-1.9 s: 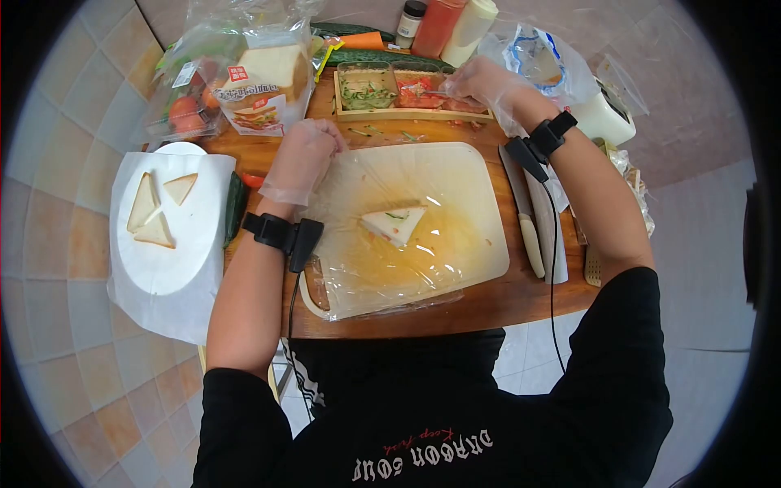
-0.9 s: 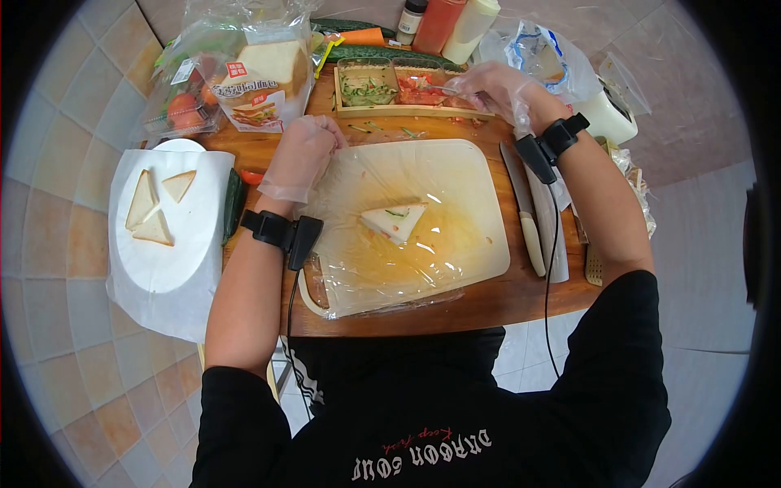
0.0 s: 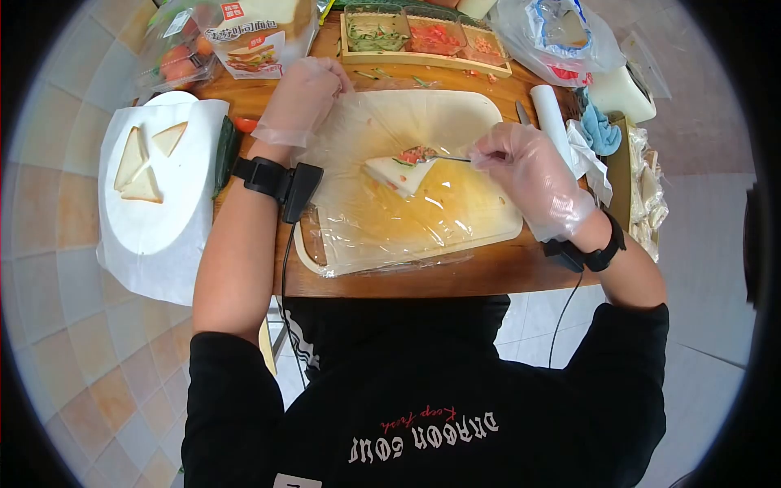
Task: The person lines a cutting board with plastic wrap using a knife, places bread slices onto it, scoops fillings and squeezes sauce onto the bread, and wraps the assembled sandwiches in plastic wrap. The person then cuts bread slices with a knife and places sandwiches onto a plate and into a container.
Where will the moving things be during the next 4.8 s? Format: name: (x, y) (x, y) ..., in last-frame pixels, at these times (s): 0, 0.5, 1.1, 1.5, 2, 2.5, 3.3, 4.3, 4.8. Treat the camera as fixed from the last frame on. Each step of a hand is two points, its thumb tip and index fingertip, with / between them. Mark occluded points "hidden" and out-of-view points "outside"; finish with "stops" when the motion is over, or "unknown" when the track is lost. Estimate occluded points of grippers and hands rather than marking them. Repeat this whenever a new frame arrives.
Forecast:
small metal spoon: (441, 156) (445, 150) (496, 39) (489, 47) (496, 52) (496, 57) (475, 97) (443, 165) (442, 156)
right hand: (478, 163)/(478, 158) (485, 160)/(482, 155) (517, 40)/(519, 43) (497, 47)/(503, 50) (508, 68)/(524, 79) (522, 69)/(518, 72) (510, 116)/(506, 119) (489, 193)/(474, 172) (499, 192)/(479, 163)

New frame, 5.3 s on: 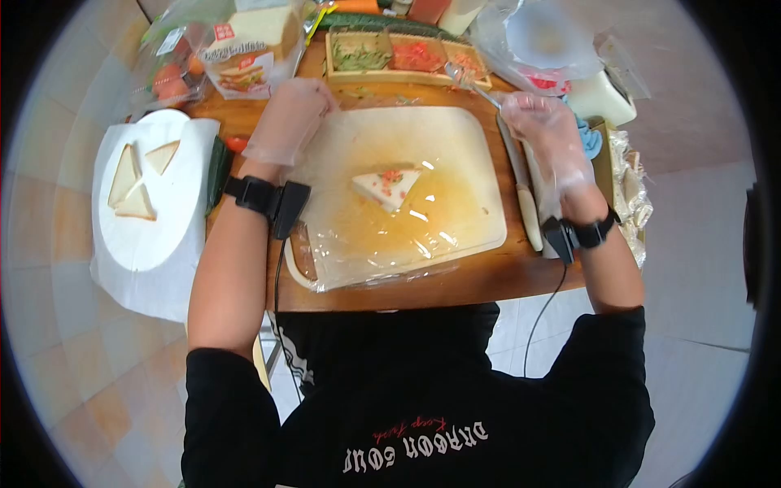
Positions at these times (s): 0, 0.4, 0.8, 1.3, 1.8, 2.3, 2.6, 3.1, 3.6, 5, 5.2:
small metal spoon: (473, 85) (480, 66) (467, 68) stops
white sauce squeeze bottle: (460, 15) (460, 15) (460, 15) outside (507, 79) (474, 96) (476, 97) (519, 24) outside (489, 7) (489, 7)
left hand: (315, 104)/(324, 111) (317, 107)/(327, 116) (321, 103)/(329, 115) (328, 101)/(329, 113) (329, 100)/(335, 113) (331, 96)/(334, 110) (329, 94)/(333, 109) (328, 96)/(332, 111) (329, 99)/(332, 112) (156, 155)/(152, 146) (161, 151)/(167, 143)
right hand: (505, 109)/(503, 113) (497, 71)/(502, 76) (461, 1)/(466, 1) outside (536, 84)/(476, 37) (493, 107)/(477, 91) (491, 113)/(460, 85) (521, 49)/(509, 14) outside (532, 108)/(521, 79) (520, 119)/(514, 94)

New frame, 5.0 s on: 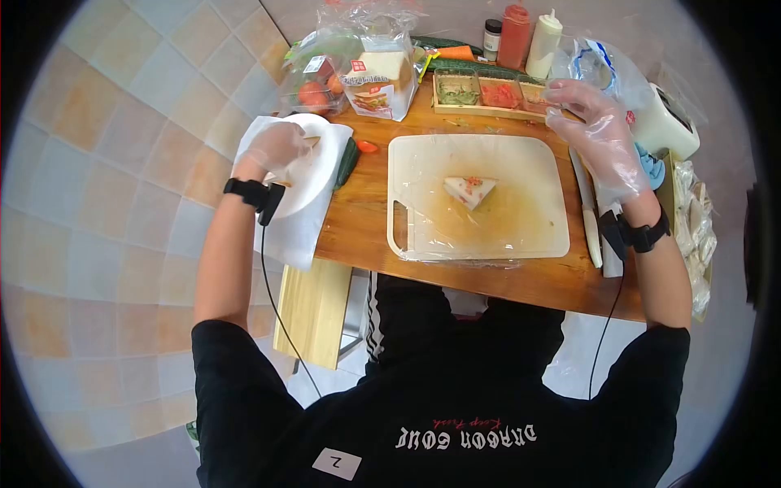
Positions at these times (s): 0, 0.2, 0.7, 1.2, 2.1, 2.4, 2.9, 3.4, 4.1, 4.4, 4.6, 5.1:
plain triangular bread slice: (309, 143) (309, 141) (325, 106) (479, 148) (474, 179) (471, 182) (468, 187) (474, 189) (473, 194) (470, 192) stops
left hand: (301, 142)/(298, 136) (302, 143)/(307, 139) (332, 110)/(324, 124) (466, 155)/(484, 136) (456, 171)/(453, 170) (451, 172)/(448, 170) (450, 180)/(450, 178) (452, 184)/(466, 178) (454, 191)/(463, 186) (453, 190)/(460, 184) (453, 187)/(462, 181) (444, 191)/(456, 181)
right hand: (555, 118)/(549, 100) (550, 129)/(548, 112) (551, 173)/(546, 155) (495, 137)/(478, 150) (484, 167)/(486, 169) (483, 174)/(486, 175) (480, 179)/(487, 179) (486, 178)/(486, 172) (484, 188)/(481, 182) (482, 189)/(482, 183) (482, 184)/(484, 173) (486, 185)/(483, 176)

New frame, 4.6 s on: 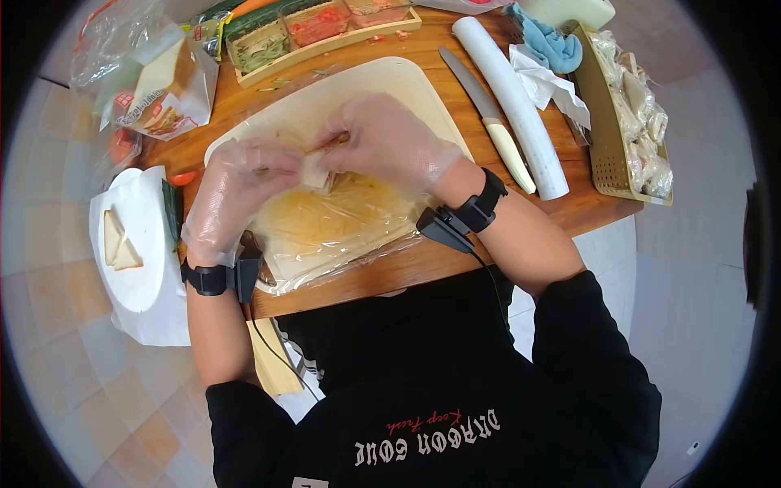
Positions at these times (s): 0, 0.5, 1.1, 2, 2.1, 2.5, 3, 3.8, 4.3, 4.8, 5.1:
sheet of clear plastic wrap: (328, 193) (328, 193) (328, 193) (328, 193) (328, 193) (328, 193) (328, 193) (319, 192) (318, 180) (324, 154) (325, 147)
left hand: (287, 181)/(296, 167) (282, 188)/(292, 167) (280, 188)/(292, 163) (286, 195)/(298, 178) (286, 197)/(299, 179) (267, 193)/(289, 172) (275, 196)/(298, 178) (272, 292)/(270, 278) (253, 240)/(249, 242) (268, 124)/(268, 121) (293, 118)/(290, 119)
right hand: (322, 158)/(322, 140) (330, 156)/(324, 143) (342, 161)/(317, 146) (356, 170)/(323, 173) (364, 176)/(330, 173) (351, 172)/(320, 167) (366, 178)/(332, 176) (364, 170)/(338, 173) (361, 165)/(336, 172) (360, 147)/(334, 163) (362, 146)/(333, 167)

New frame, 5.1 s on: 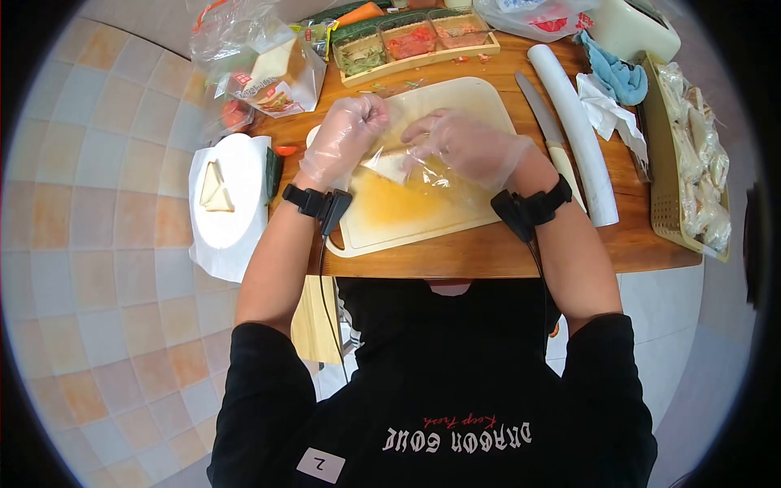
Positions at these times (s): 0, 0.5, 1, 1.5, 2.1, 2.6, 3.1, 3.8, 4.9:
plain triangular bread slice: (389, 165) (393, 161) (394, 162) (402, 164) (405, 164) (406, 163) (393, 168) stops
triangular sandwich base with fillings: (393, 173) (397, 170) (398, 170) (406, 171) (409, 171) (409, 171) (397, 175) stops
sheet of clear plastic wrap: (408, 146) (405, 146) (405, 149) (411, 154) (414, 151) (391, 146) (383, 147) (385, 146) (371, 148)
left hand: (383, 118)/(381, 119) (385, 130)/(381, 126) (382, 148)/(386, 143) (385, 163)/(377, 162) (388, 163)/(387, 154) (387, 165)/(376, 166) (374, 177)/(368, 158) (361, 174)/(371, 158) (327, 136)/(326, 133)
right hand: (437, 150)/(410, 163) (423, 135)/(396, 134) (420, 151)/(400, 146) (441, 138)/(429, 113) (475, 193)/(474, 186) (401, 132)/(398, 126) (394, 146)/(394, 140) (395, 125)/(393, 117) (401, 166)/(394, 153)

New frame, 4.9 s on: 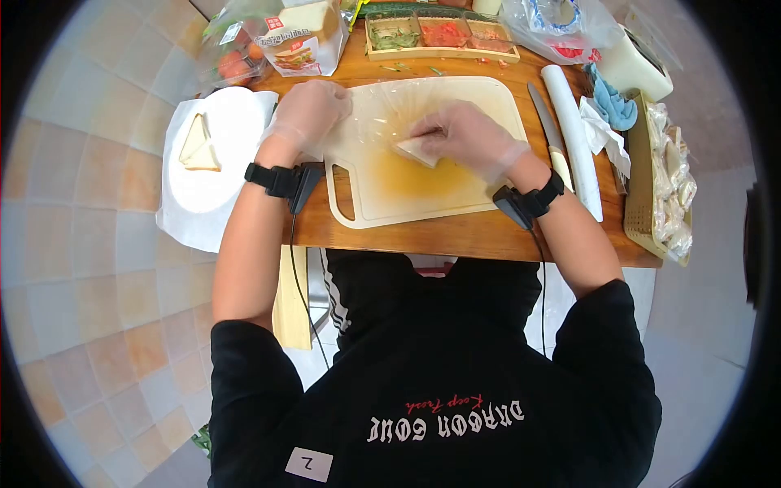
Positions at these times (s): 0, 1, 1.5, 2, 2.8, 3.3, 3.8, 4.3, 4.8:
plain triangular bread slice: (417, 150) (427, 162) (427, 162) (439, 157) (436, 160) (441, 155) (442, 155) (436, 161) (434, 159)
triangular sandwich base with fillings: (419, 157) (428, 167) (428, 168) (440, 163) (438, 166) (444, 160) (444, 160) (437, 164) (435, 164)
sheet of clear plastic wrap: (394, 122) (426, 137) (428, 142) (439, 140) (430, 142) (431, 139) (437, 142) (439, 155) (435, 159)
left hand: (348, 102)/(343, 100) (402, 134)/(404, 128) (416, 138)/(414, 140) (412, 158)/(410, 141) (416, 162)/(421, 150) (413, 193)/(439, 168) (411, 193)/(438, 168) (413, 174)/(413, 148) (407, 161)/(401, 158)
right hand: (427, 144)/(418, 131) (441, 159)/(429, 146) (441, 160)/(448, 136) (482, 123)/(486, 130) (449, 145)/(441, 121) (418, 106)/(412, 84) (432, 120)/(422, 113) (456, 137)/(446, 133) (467, 164)/(454, 154)

